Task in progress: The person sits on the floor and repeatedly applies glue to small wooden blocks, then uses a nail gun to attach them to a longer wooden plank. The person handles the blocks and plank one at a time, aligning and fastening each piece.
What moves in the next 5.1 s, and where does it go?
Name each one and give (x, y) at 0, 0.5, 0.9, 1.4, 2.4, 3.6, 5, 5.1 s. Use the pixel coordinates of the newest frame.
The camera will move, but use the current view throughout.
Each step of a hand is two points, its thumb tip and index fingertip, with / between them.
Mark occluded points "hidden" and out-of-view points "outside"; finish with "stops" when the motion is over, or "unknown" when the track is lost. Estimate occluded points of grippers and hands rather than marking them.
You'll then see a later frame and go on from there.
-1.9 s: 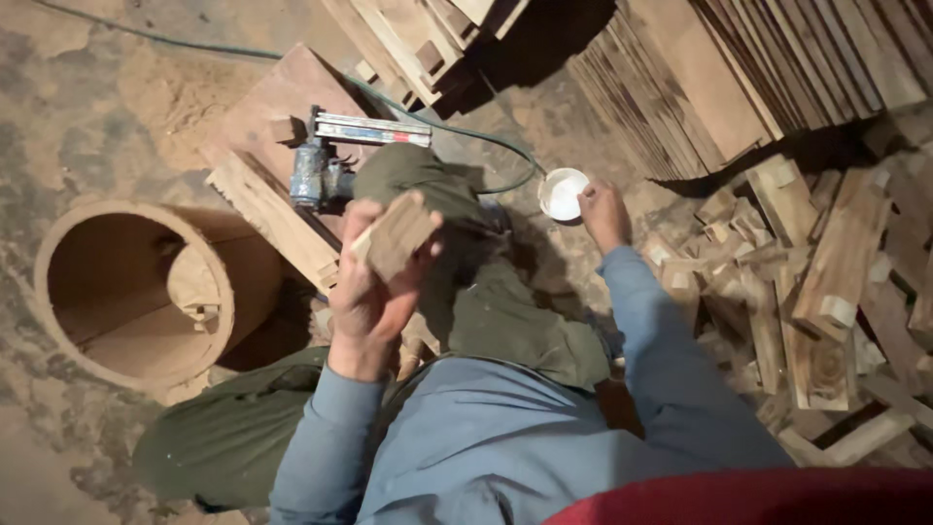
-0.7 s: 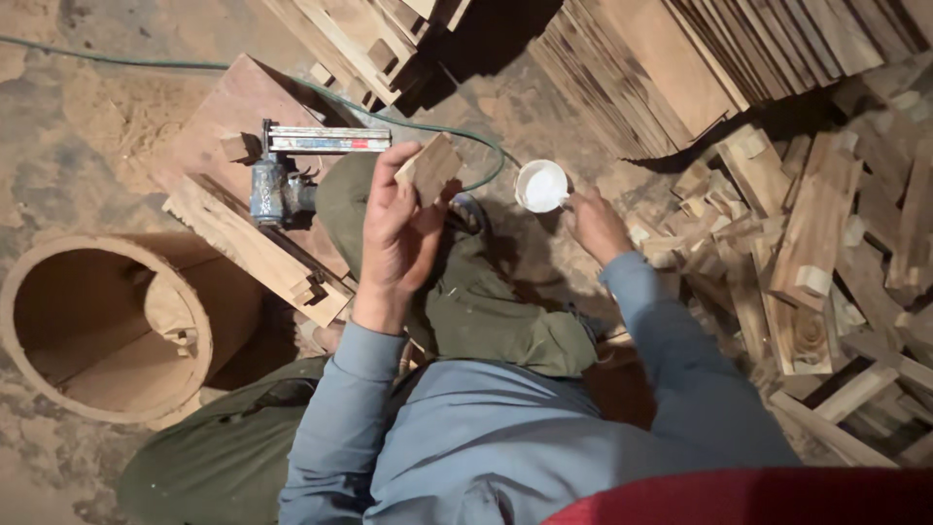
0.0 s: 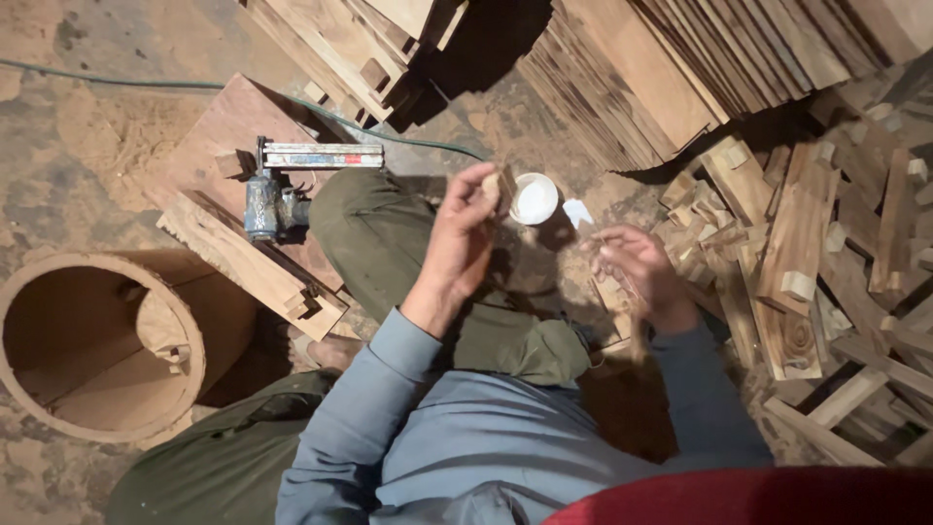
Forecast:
pair of small wooden blocks: (499, 190) (511, 203) (509, 211) (506, 214) (500, 220) (249, 102) (242, 114) (242, 114)
flat glue spreader: (582, 220) (550, 225) (541, 215) (538, 215) (534, 261) (486, 108) (417, 83) (419, 82)
left hand: (490, 192)/(491, 167) (494, 220)/(506, 181) (481, 231)/(496, 186) (485, 242)/(495, 191) (486, 255)/(493, 202) (281, 129)/(214, 69) (230, 155)/(230, 152) (223, 162)/(222, 161)
right hand: (604, 249)/(594, 236) (570, 259)/(575, 234) (555, 252)/(562, 224) (557, 258)/(560, 230) (559, 298)/(561, 270) (518, 177)/(500, 139) (452, 132)/(434, 113) (455, 131)/(436, 112)

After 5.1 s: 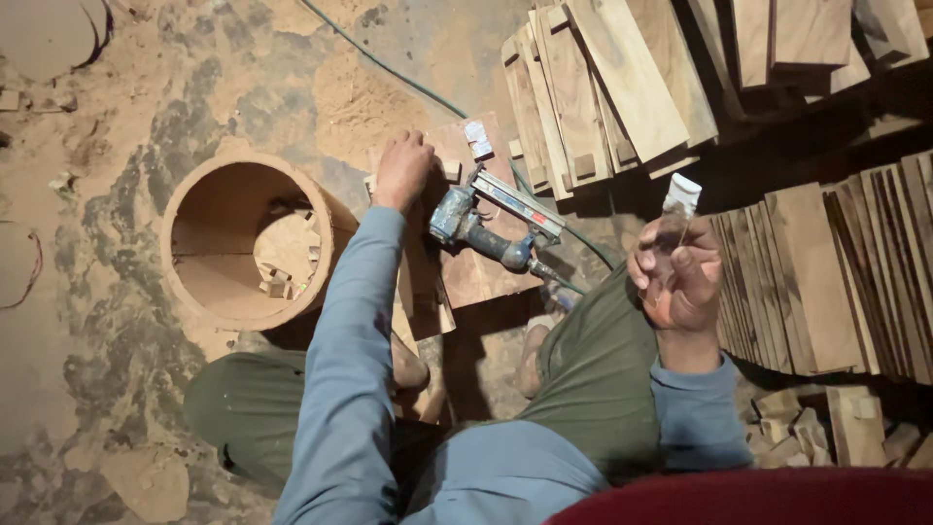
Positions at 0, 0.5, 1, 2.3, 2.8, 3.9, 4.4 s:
flat glue spreader: (678, 204) (666, 202) (660, 198) (418, 347) (431, 356) (438, 402) (436, 404)
small wooden block: hidden hidden hidden (383, 373) (366, 405) (353, 407) (356, 409)
small wooden block: hidden hidden hidden (314, 401) (281, 444) (266, 447) (271, 447)
left hand: (431, 160)/(429, 159) (443, 164)/(450, 155) (462, 170)/(438, 143) (367, 400)/(372, 325) (346, 428)/(355, 343) (341, 431)/(343, 353) (348, 435)/(348, 359)
right hand: (686, 254)/(673, 231) (676, 249)/(667, 226) (671, 249)/(666, 224) (449, 388)/(441, 366) (467, 385)/(451, 376) (469, 423)/(456, 419) (468, 429)/(453, 422)

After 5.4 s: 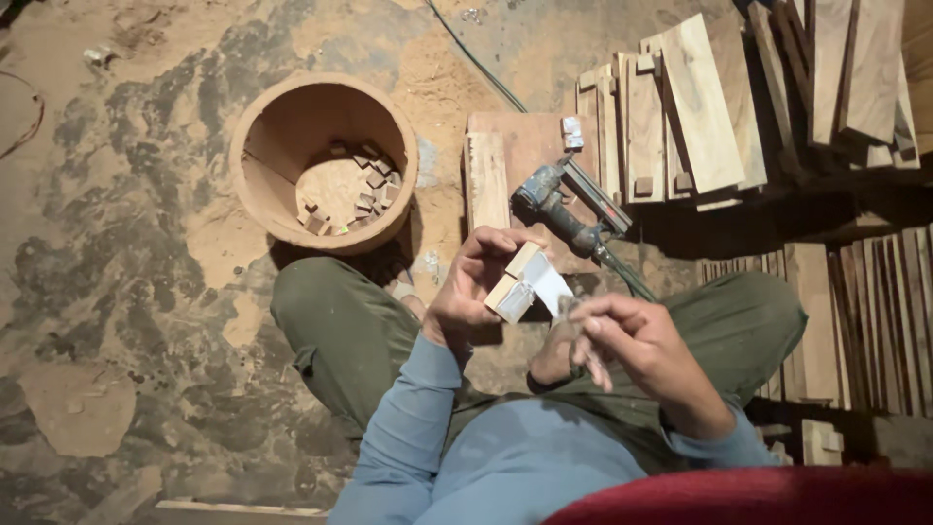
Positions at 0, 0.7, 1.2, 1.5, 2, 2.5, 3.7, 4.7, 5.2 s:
flat glue spreader: (558, 298) (878, 319) (667, 354) hidden hidden hidden hidden hidden hidden
small wooden block: (509, 299) (493, 268) (493, 226) (518, 227) (540, 236) (529, 151) (526, 150) (526, 150) (527, 138)
small wooden block: (529, 267) (523, 244) (519, 208) (529, 200) (536, 208) (529, 133) stops
notched wooden spacer jig: hidden hidden (498, 264) (498, 264) (498, 264) (498, 264) (493, 301) stops
left hand: (498, 317)/(510, 247) (483, 269)/(494, 224) (485, 230)/(478, 181) (513, 247)/(475, 164) (532, 259)/(505, 189) (438, 196)/(435, 199) (502, 317)/(481, 272) (492, 304)/(478, 274) (496, 304)/(476, 270)
right hand: (592, 319)/(570, 317) (862, 374)/(845, 354) (664, 359)/(669, 361) (743, 307)/(760, 297) (542, 259)/(535, 189) (526, 167)/(527, 117) (502, 300)/(505, 294) (514, 279)/(513, 273) (527, 153)/(515, 144)

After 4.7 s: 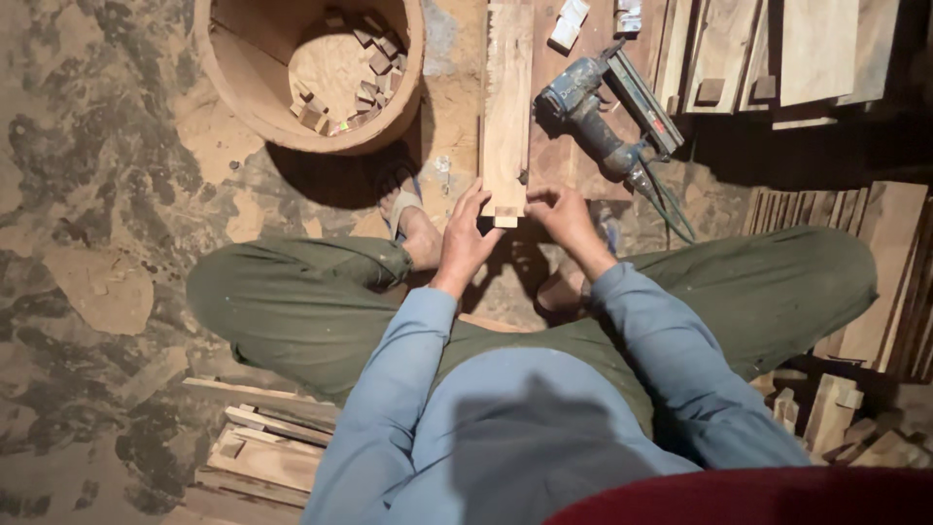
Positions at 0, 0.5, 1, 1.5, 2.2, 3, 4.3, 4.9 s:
small wooden block: (563, 35) (567, 17) (544, 138) (510, 190) (509, 192) (508, 199) stops
pneumatic nail gun: (601, 112) (601, 112) (601, 112) (601, 112) (601, 112) (601, 112) (556, 186) (547, 191)
left hand: (502, 227)/(488, 192) (505, 229)/(486, 188) (507, 226)/(484, 181) (506, 223)/(481, 173) (506, 227)/(495, 172) (504, 231)/(503, 182) (514, 222)/(511, 178) (511, 216)/(510, 176)
right hand: (530, 200)/(530, 192) (565, 38)/(551, 23) (546, 143)/(537, 123) (523, 204)/(526, 185) (518, 208)/(516, 185) (517, 205)/(518, 183) (568, 213)/(568, 162) (560, 219)/(559, 168)

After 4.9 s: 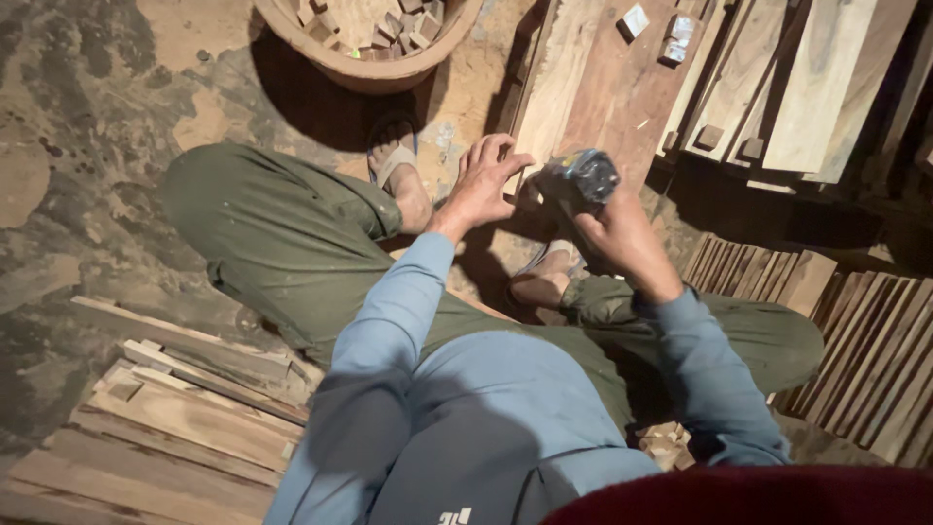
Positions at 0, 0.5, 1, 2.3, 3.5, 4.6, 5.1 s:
small wooden block: (528, 185) (532, 187) (533, 179) hidden (590, 58) (580, 31) (580, 31)
small wooden block: (633, 22) (633, 22) (633, 22) (633, 22) (633, 22) hidden (590, 210)
pneumatic nail gun: (583, 185) (595, 183) (638, 149) (633, 133) stops
long wooden plank: (554, 82) (554, 82) (552, 89) (550, 90) (558, 144) (547, 113) (547, 113)
notched wooden spacer jig: (513, 195) (513, 197) (524, 199) (453, 86) (489, 101) (527, 222) (521, 219)
left hand: (517, 201)/(529, 162) (519, 205)/(530, 161) (519, 205)/(530, 158) (463, 97)/(436, 89) (492, 118)/(471, 104) (518, 233)/(532, 205) (510, 225)/(518, 201)
right hand: (579, 216)/(592, 167) (590, 213)/(596, 171) (624, 175)/(657, 127) (516, 145)/(572, 94) (537, 126)/(538, 127) unknown

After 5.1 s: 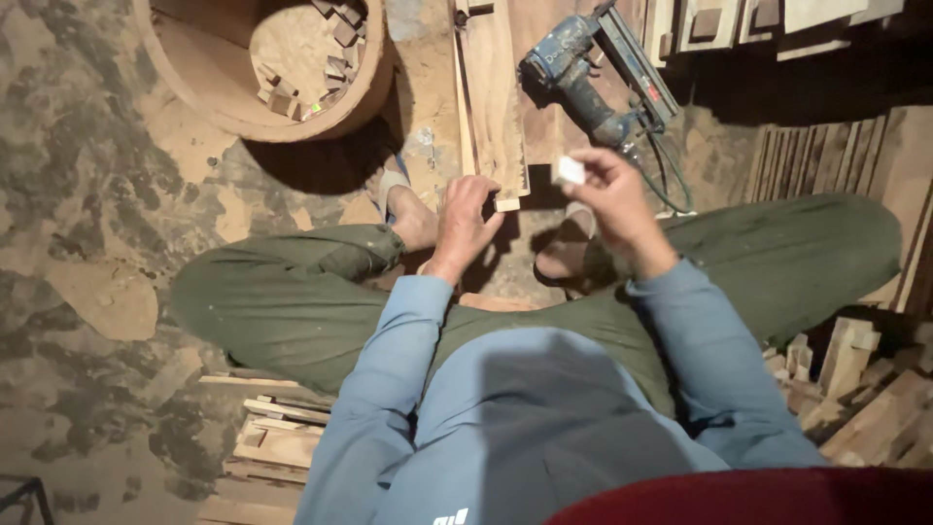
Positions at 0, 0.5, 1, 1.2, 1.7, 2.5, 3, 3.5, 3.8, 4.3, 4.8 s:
small wooden block: (569, 172) (521, 172) (508, 172) (512, 165) (485, 176) stops
pneumatic nail gun: (590, 76) (590, 76) (590, 76) (590, 76) (590, 76) (590, 76) (590, 76) (583, 60) (609, 57) (598, 108) (524, 163)
long wooden plank: (496, 90) (486, 78) (488, 80) (487, 78) (490, 81) (489, 83) (490, 85) (494, 83) (497, 74) (499, 71) (498, 64)
notched wooden spacer jig: (506, 204) (490, 192) (493, 194) (494, 195) (492, 197) (493, 196) (495, 197) (497, 195) stops
left hand: (499, 213)/(495, 189) (485, 202)/(472, 176) (490, 201)/(474, 163) (491, 206)/(477, 158) (490, 205)/(472, 146) (489, 206)/(482, 149) (487, 207)/(487, 155) stops
right hand: (565, 187)/(571, 157) (521, 182)/(538, 149) (516, 181)/(520, 149) (518, 176)/(510, 141) (500, 182)/(487, 157) (497, 177)/(496, 153) (512, 159)/(517, 126) (564, 90)/(595, 27) (608, 86)/(630, 26) (598, 130)/(607, 85) (549, 184)/(541, 142)

